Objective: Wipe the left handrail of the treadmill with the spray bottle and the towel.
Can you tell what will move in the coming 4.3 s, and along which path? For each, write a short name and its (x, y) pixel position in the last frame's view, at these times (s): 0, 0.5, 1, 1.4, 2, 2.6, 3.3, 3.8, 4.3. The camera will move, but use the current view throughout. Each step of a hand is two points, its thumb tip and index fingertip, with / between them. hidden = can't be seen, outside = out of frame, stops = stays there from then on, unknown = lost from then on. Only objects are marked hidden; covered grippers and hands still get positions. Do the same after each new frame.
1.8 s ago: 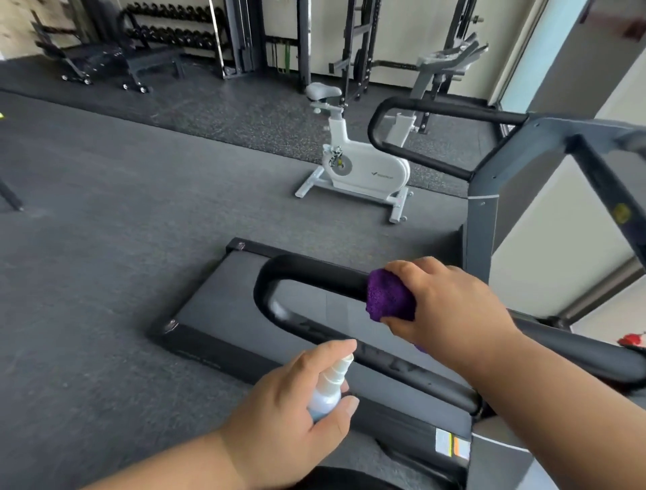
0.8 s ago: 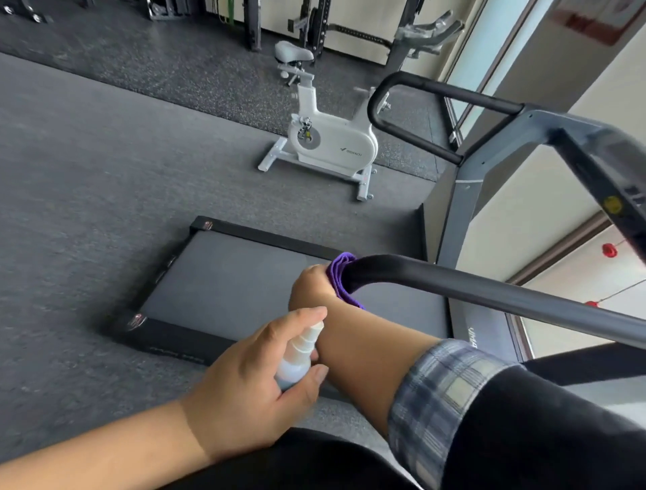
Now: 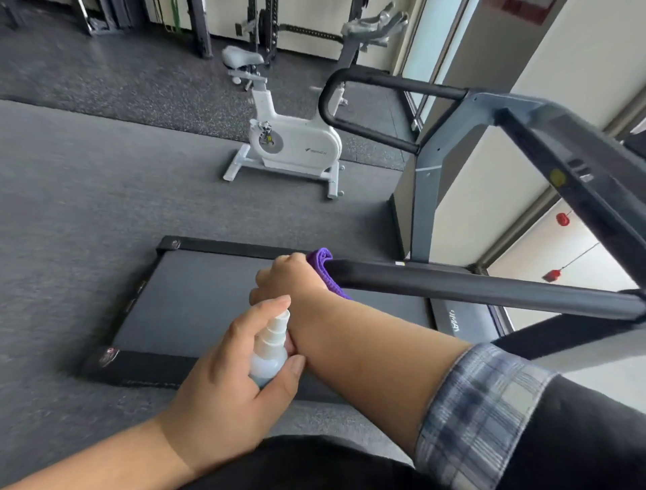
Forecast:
small white spray bottle: (268, 359) (452, 376) (600, 435) (600, 457) (632, 463) (590, 427) (394, 398) (244, 397) (149, 425)
purple towel: (323, 270) (363, 270) (572, 302) (520, 294) (566, 300) (514, 291) (351, 273) (343, 260) (311, 280)
left hand: (299, 369)/(292, 299) (464, 376)/(483, 313) (600, 433)/(628, 378) (604, 455)/(603, 391) (631, 456)/(645, 402) (596, 425)/(605, 372) (414, 390)/(413, 333) (278, 390)/(265, 328) (199, 417)/(173, 349)
right hand: (265, 302)/(258, 290) (386, 298)/(366, 237) (572, 324)/(555, 271) (525, 321)/(516, 251) (568, 330)/(564, 277) (516, 320)/(511, 266) (373, 290)/(361, 243) (300, 288)/(289, 271) (290, 305)/(275, 291)

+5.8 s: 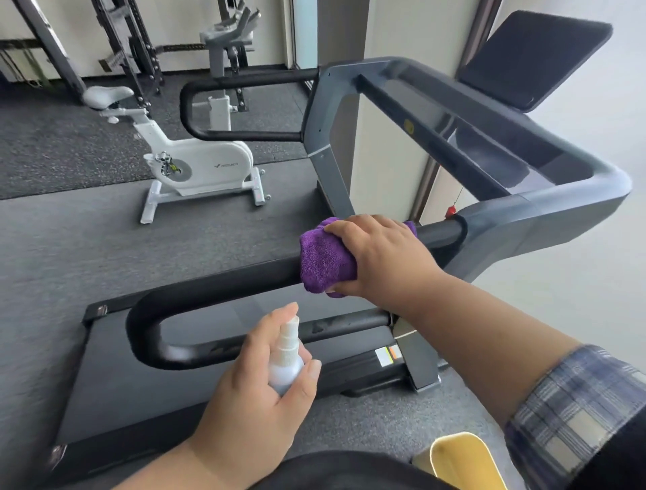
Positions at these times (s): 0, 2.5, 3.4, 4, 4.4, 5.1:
small white spray bottle: (285, 368) outside (303, 376) (295, 394) (265, 397) (126, 439)
purple towel: (329, 258) (183, 449) (368, 298) (342, 325) (335, 324) (224, 344)
left hand: (316, 378)/(304, 315) (129, 487)/(94, 435) (321, 369)/(313, 326) (316, 388)/(295, 344) (288, 385)/(272, 346) (158, 434)/(157, 383)
right hand: (331, 294)/(331, 229) (148, 435)/(146, 402) (357, 305)/(359, 271) (333, 343)/(340, 304) (323, 339)/(333, 304) (186, 360)/(208, 331)

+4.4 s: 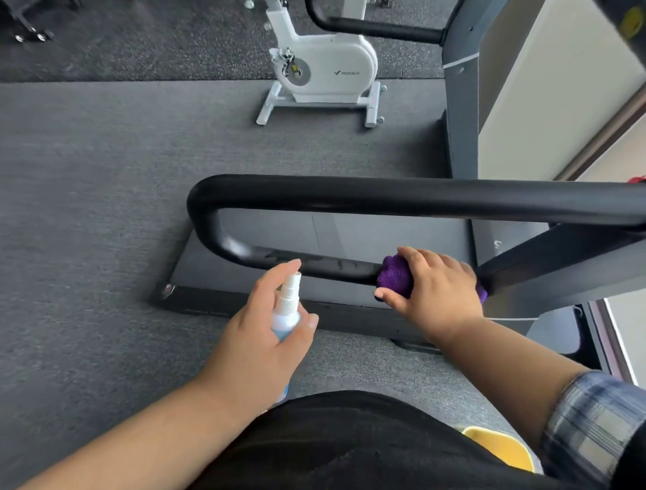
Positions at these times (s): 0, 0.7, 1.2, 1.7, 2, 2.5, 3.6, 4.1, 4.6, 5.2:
small white spray bottle: (285, 322) (163, 304) (117, 305) (111, 320) (139, 322) (114, 318) (316, 308) (382, 325) (380, 331) (407, 333)
purple towel: (398, 276) (275, 254) (233, 241) (204, 237) (241, 250) (277, 255) (405, 276) (373, 266) (392, 274) (398, 275)
left hand: (315, 320)/(307, 273) (188, 311)/(196, 266) (143, 320)/(152, 273) (136, 335)/(149, 289) (164, 338)/(176, 292) (137, 337)/(150, 285) (337, 322)/(350, 276) (406, 340)/(419, 286) (400, 339)/(418, 286) (431, 347)/(443, 285)
right hand: (377, 287)/(404, 253) (238, 256)/(267, 237) (240, 217)/(267, 203) (192, 235)/(204, 205) (236, 266)/(243, 233) (251, 269)/(279, 238) (390, 297)/(405, 257) (368, 297)/(370, 247) (390, 298)/(390, 251) (398, 304)/(400, 251)

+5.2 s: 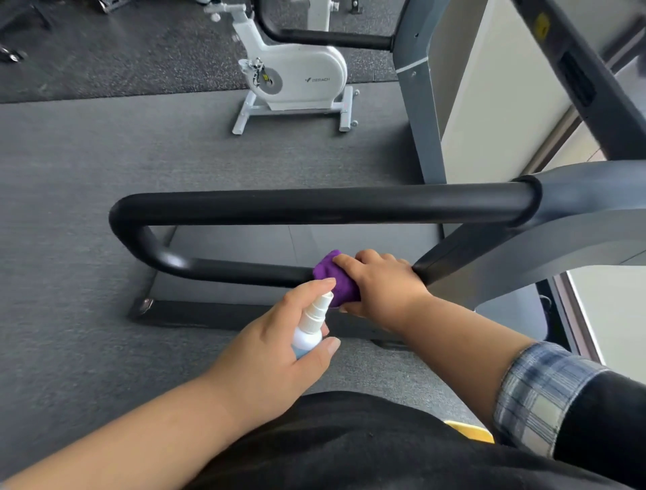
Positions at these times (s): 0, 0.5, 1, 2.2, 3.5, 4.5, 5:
small white spray bottle: (307, 336) (254, 345) (181, 342) (60, 346) (212, 324) (92, 324) (168, 335)
purple towel: (338, 278) (309, 277) (263, 273) (216, 267) (321, 274) (187, 257) (342, 275)
left hand: (334, 347)/(337, 288) (283, 352)/(281, 293) (214, 348)/(209, 293) (97, 359)/(83, 314) (239, 331)/(238, 283) (127, 338)/(119, 289) (196, 349)/(200, 298)
right hand: (339, 307)/(339, 255) (306, 299)/(308, 256) (258, 294)/(263, 252) (213, 293)/(213, 253) (307, 294)/(322, 256) (195, 286)/(184, 246) (337, 301)/(339, 261)

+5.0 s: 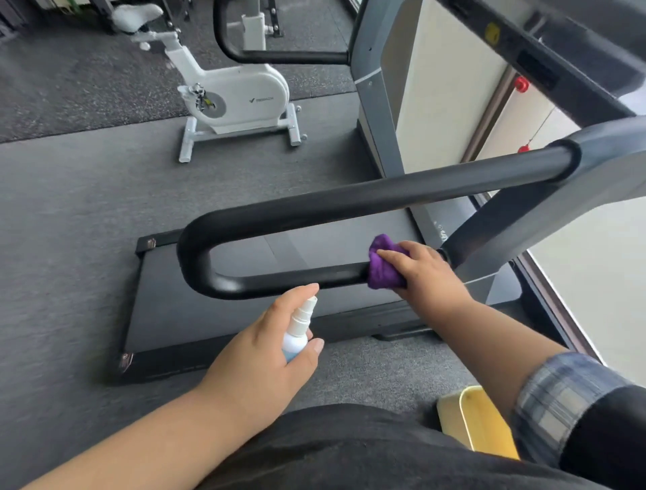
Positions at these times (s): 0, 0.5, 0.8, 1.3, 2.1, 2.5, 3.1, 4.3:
small white spray bottle: (294, 340) (265, 304) (273, 295) (335, 286) (420, 267) (374, 300) (323, 344) (227, 348)
purple towel: (387, 263) (351, 311) (357, 349) (407, 326) (485, 314) (423, 248) (347, 273) (260, 281)
left hand: (320, 349)/(320, 296) (276, 301)/(269, 265) (277, 296)/(277, 273) (342, 288)/(341, 261) (427, 270)/(426, 248) (387, 293)/(378, 260) (336, 339)/(327, 303) (247, 349)/(240, 311)
right hand: (388, 288)/(381, 250) (337, 329)/(337, 273) (353, 379)/(331, 323) (399, 354)/(385, 298) (476, 336)/(466, 287) (415, 276)/(421, 223) (345, 300)/(335, 257) (262, 306)/(257, 263)

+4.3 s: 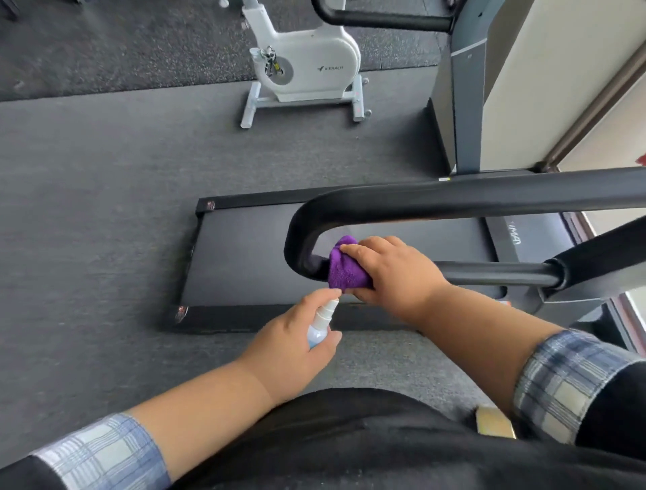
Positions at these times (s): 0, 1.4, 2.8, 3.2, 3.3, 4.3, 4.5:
small white spray bottle: (317, 331) (282, 352) (364, 337) (421, 336) (417, 344) (402, 363) (394, 374)
purple towel: (349, 266) (343, 264) (392, 265) (495, 270) (483, 271) (422, 267) (354, 264)
left hand: (335, 336)/(335, 296) (305, 357)/(309, 315) (381, 341)/(389, 300) (434, 341)/(442, 300) (432, 348)/(435, 304) (414, 363)/(411, 319) (408, 371)/(397, 326)
right hand: (349, 292)/(347, 246) (361, 283)/(336, 238) (388, 290)/(375, 248) (494, 297)/(487, 256) (469, 297)/(462, 256) (397, 294)/(398, 256) (328, 292)/(323, 244)

